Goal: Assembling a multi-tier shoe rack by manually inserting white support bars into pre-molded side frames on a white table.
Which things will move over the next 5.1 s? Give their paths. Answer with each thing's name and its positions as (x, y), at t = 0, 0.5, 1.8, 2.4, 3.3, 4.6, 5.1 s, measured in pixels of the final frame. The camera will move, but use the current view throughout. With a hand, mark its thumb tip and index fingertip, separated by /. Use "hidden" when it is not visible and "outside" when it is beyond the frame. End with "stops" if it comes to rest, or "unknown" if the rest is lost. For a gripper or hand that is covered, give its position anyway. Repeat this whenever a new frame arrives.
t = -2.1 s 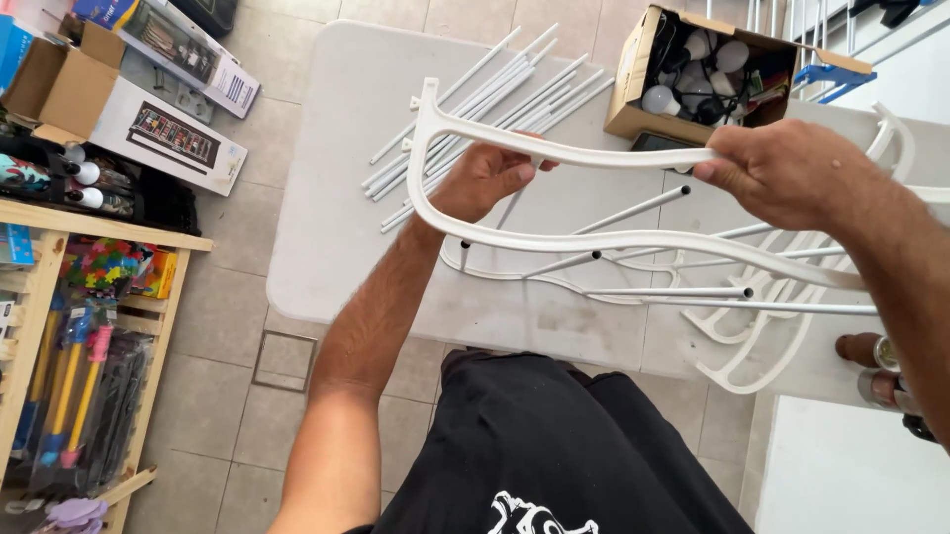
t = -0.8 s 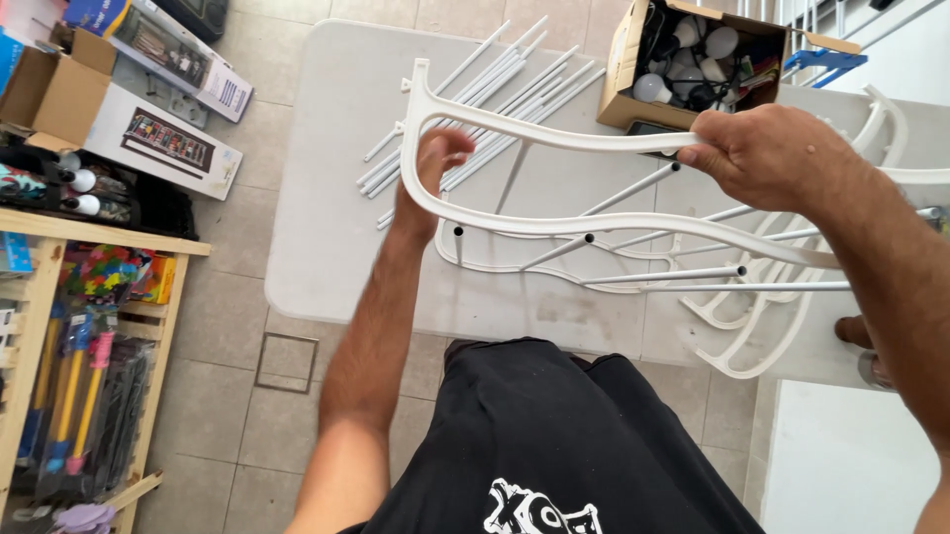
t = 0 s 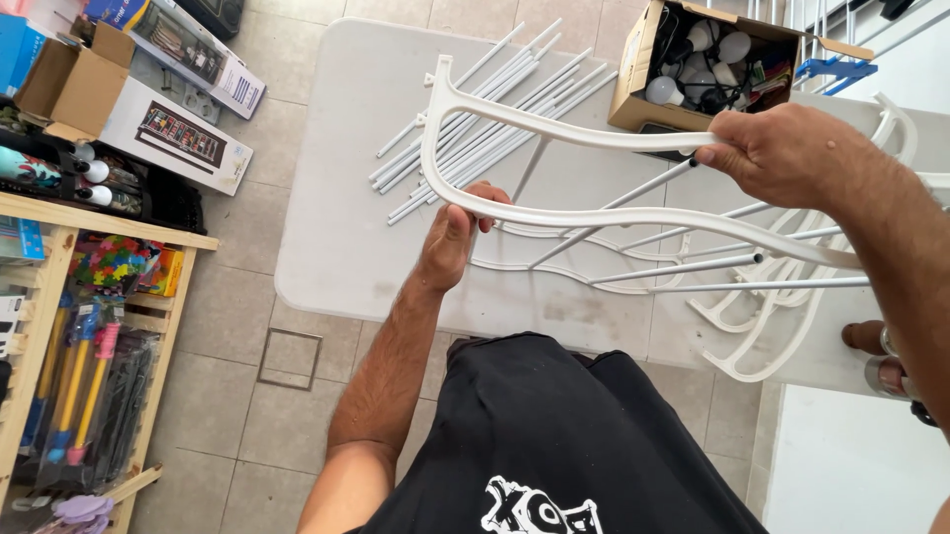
shoe rack side frame with inserted support bars: (564, 248) (570, 244) (575, 243) (593, 243) (596, 241) (586, 244) (597, 239)
left hand: (452, 210)/(510, 214) (474, 194)/(495, 221) (661, 170)/(678, 146) (687, 156)/(700, 159) (683, 146)/(694, 158) (697, 152)/(692, 163) (696, 127)/(682, 167)
right hand: (700, 149)/(727, 161) (701, 141)/(731, 149) (700, 134)/(718, 157) (699, 134)/(714, 159) (705, 122)/(703, 151) (701, 122)/(700, 149) (698, 127)/(705, 154)

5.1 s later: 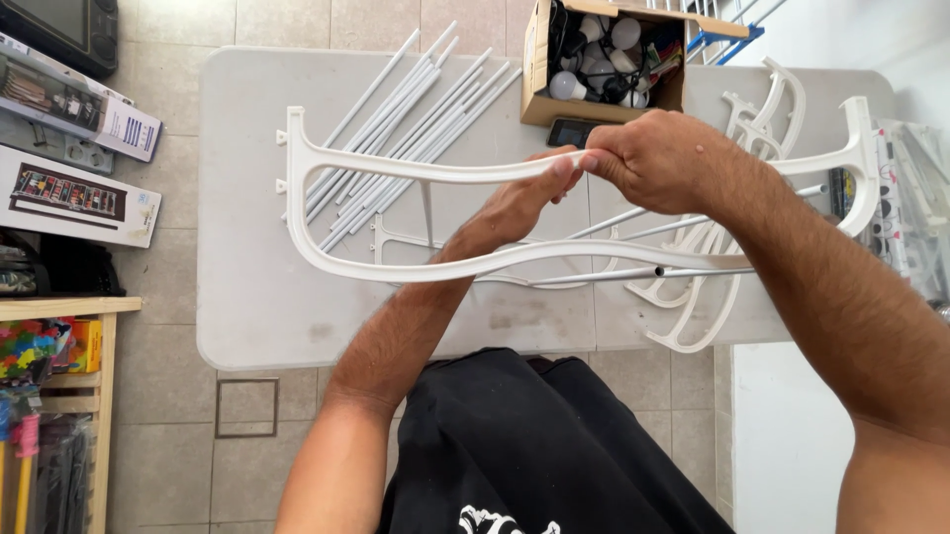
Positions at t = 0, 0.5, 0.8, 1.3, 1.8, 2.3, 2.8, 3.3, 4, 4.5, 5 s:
left hand: (570, 155)/(570, 190) (487, 248)/(517, 226) (504, 277)/(525, 264) (516, 266)/(544, 269) (515, 250)/(549, 255) (519, 251)/(539, 246) (521, 250)/(532, 238) (470, 315)/(469, 288) (677, 207)/(685, 180) (679, 189)/(683, 183) (679, 191)/(685, 188)
right hand: (578, 147)/(594, 168) (580, 142)/(591, 168) (582, 152)/(608, 169) (580, 156)/(610, 177) (580, 152)/(609, 172) (581, 151)/(609, 170) (580, 154)/(597, 168) (570, 174)/(588, 175) (700, 205)/(701, 186) (684, 197)/(712, 180) (681, 191)/(711, 182)

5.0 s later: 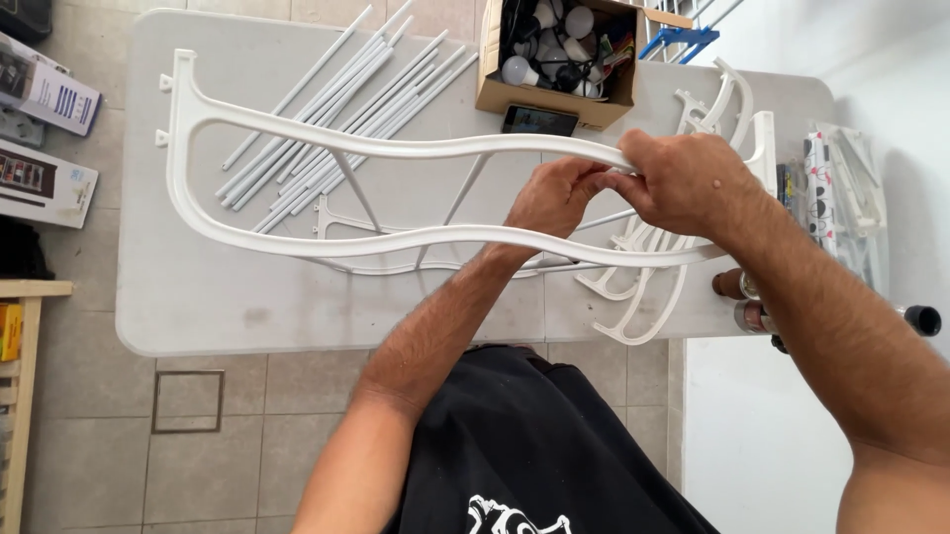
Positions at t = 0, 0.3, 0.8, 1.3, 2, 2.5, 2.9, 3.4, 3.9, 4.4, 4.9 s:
left hand: (608, 173)/(616, 171) (610, 174)/(617, 171) (611, 174)/(621, 171) (611, 171)/(620, 168) (582, 273)/(590, 273) (585, 261)/(584, 270) (588, 261)/(585, 270) (579, 286)/(577, 272) (587, 264)/(577, 274) (589, 242)/(578, 273) (565, 258)/(593, 248)
right hand: (610, 173)/(640, 166) (610, 174)/(637, 161) (611, 176)/(634, 161) (608, 177)/(624, 150) (610, 177)/(629, 162) (610, 174)/(633, 156) (609, 177)/(631, 157) (609, 180)/(629, 157) (611, 181)/(631, 158) (610, 180)/(627, 160) (610, 182)/(623, 155)

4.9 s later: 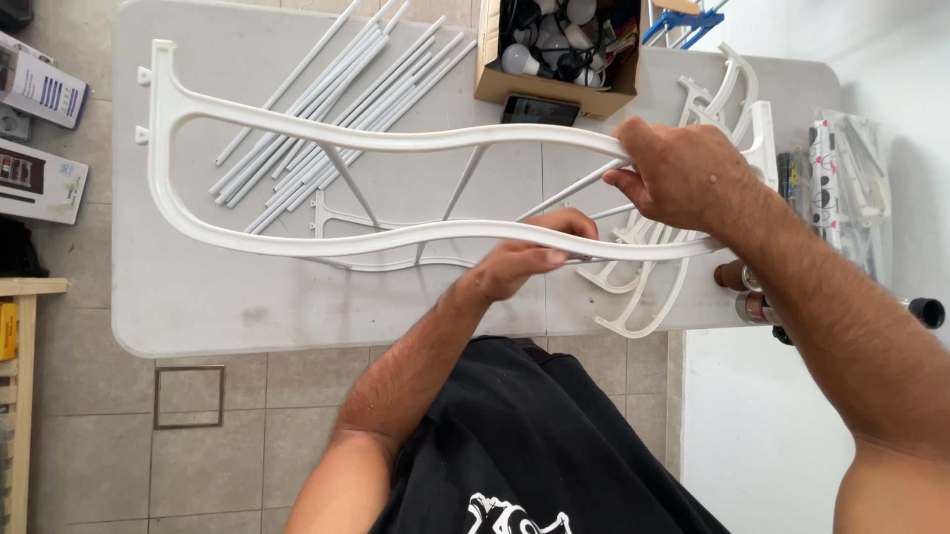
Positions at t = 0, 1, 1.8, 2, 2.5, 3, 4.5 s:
left hand: (570, 256)/(598, 244) (629, 164)/(624, 171) (592, 186)/(591, 161) (555, 212)/(569, 203) (554, 210)/(572, 197) (621, 172)/(615, 180) (609, 177)/(615, 173)
right hand: (615, 174)/(627, 146) (641, 159)/(617, 117) (792, 154)/(798, 112) (791, 157)/(782, 132) (769, 149)/(759, 159) (778, 145)/(747, 156) (822, 143)/(738, 130)

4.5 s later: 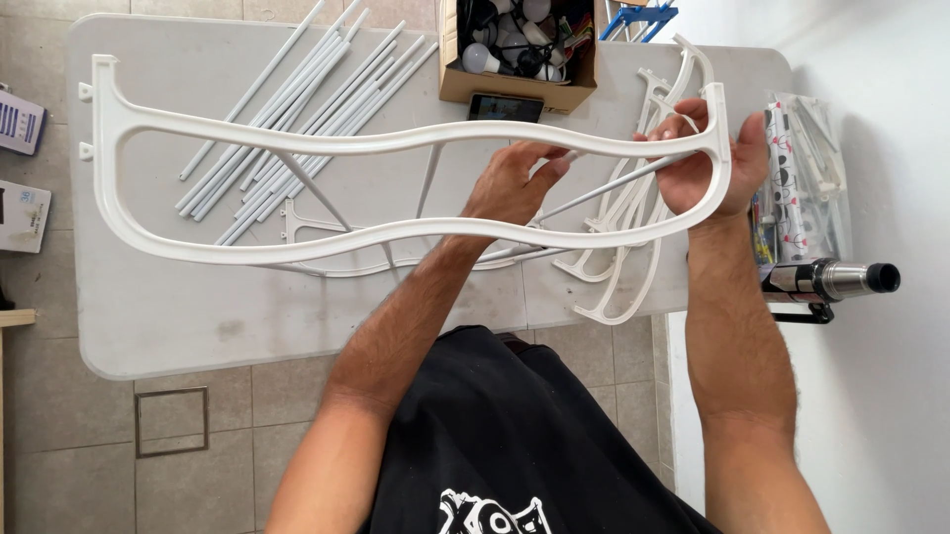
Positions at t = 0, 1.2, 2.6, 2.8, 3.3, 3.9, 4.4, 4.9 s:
white wavy plastic side frame: (448, 131) (479, 120) (463, 122) (465, 122) (487, 119) (491, 119) (461, 127) (457, 127)
shoe rack side frame with inserted support bars: (393, 258) (557, 253) (566, 232) (560, 231) (567, 249) (542, 253) (449, 265) (427, 267)
left hand: (563, 161)/(569, 158) (691, 144)/(656, 133) (669, 136)/(645, 135) (668, 135)/(644, 136) (715, 141)/(735, 98) (532, 267)/(504, 247) (551, 240)/(553, 231) (549, 239)/(556, 245)
right hand: (758, 114)/(681, 108) (673, 142)/(662, 139) (674, 134)/(655, 146) (669, 130)/(647, 149) (698, 136)/(666, 150) (772, 222)/(768, 199) (579, 248)/(564, 231) (579, 247)/(569, 235)

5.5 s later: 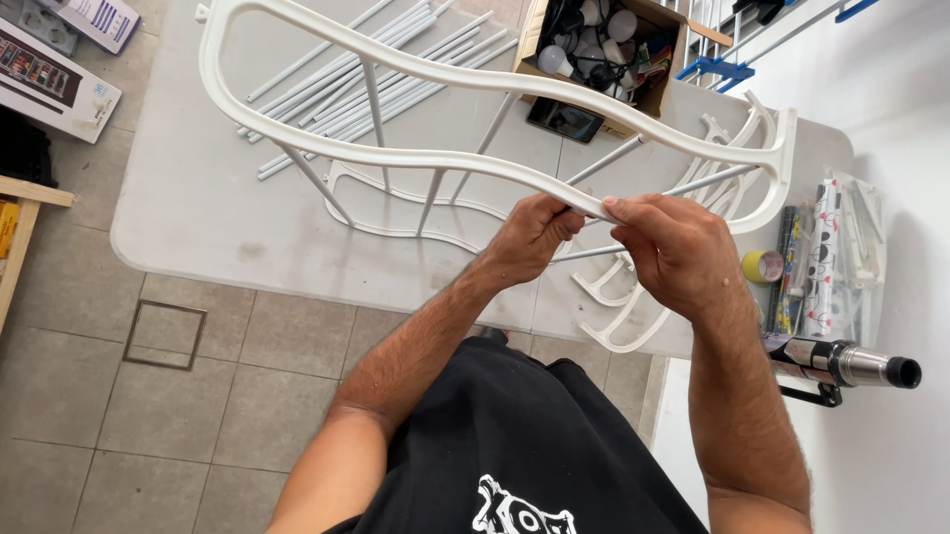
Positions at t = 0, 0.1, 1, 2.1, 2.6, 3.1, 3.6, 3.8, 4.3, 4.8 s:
shoe rack side frame with inserted support bars: (453, 211) (450, 209) (450, 207) (444, 202) (440, 201) (438, 192) (434, 190) stops
left hand: (579, 213)/(582, 226) (580, 214)/(582, 229) (583, 207)/(585, 222) (600, 187)/(586, 231) (598, 185)/(587, 229) stops
right hand: (610, 223)/(603, 211) (609, 222)/(603, 210) (613, 221)/(604, 209) (606, 229)/(602, 211) (637, 145)/(646, 129) (637, 141)/(652, 132) (636, 152)/(646, 147) (635, 150)/(649, 144) (631, 145)/(649, 143) (637, 141)/(658, 143)

